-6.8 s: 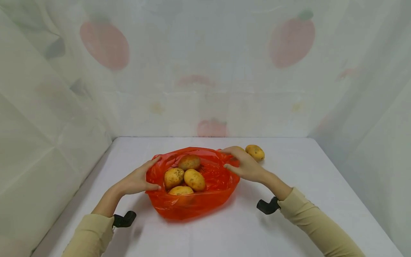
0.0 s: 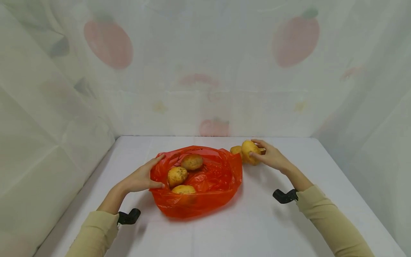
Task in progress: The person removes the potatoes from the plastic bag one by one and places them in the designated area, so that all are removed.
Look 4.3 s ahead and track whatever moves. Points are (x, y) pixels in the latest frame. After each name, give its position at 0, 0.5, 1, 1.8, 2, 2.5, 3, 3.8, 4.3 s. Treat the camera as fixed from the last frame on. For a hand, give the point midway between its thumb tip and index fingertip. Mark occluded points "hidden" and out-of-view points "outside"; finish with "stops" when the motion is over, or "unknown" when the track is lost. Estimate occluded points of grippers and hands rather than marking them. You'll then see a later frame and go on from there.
smooth yellow potato: (251, 152) (252, 160) (252, 168) (248, 169) stops
right hand: (247, 148) (246, 156) (247, 166) (242, 168) stops

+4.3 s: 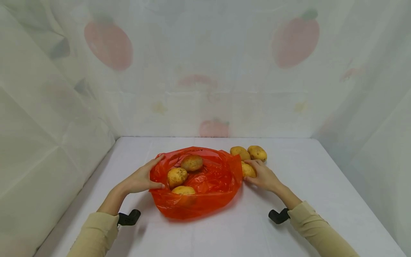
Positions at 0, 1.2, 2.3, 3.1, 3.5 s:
right hand: (241, 170) (240, 170) (242, 154) (220, 157) (208, 164)

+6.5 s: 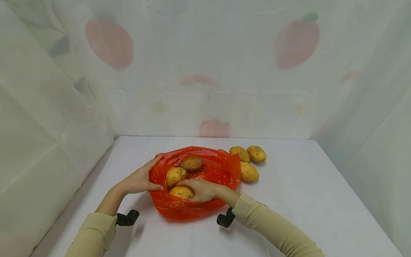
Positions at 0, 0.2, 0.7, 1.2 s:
large speckled yellow potato: (182, 193) (182, 193) (184, 189) (189, 182)
right hand: (175, 195) (175, 195) (180, 190) (185, 181)

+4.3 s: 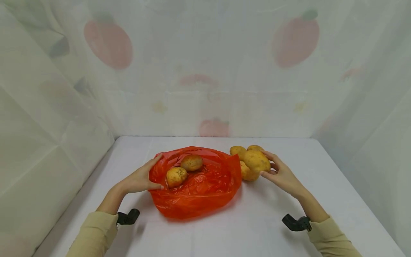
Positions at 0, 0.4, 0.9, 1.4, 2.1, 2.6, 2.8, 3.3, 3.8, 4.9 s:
large speckled yellow potato: (256, 161) (263, 163) (267, 167) (269, 168) (270, 171) stops
right hand: (257, 163) (262, 164) (267, 167) (269, 168) (268, 170) unknown

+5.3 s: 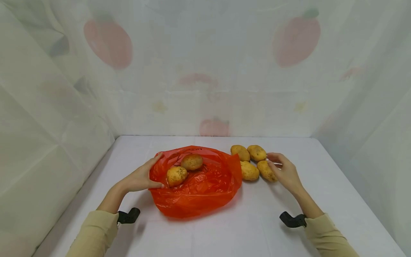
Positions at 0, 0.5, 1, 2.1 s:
right hand: (264, 159) (253, 158) (237, 155) (208, 151)

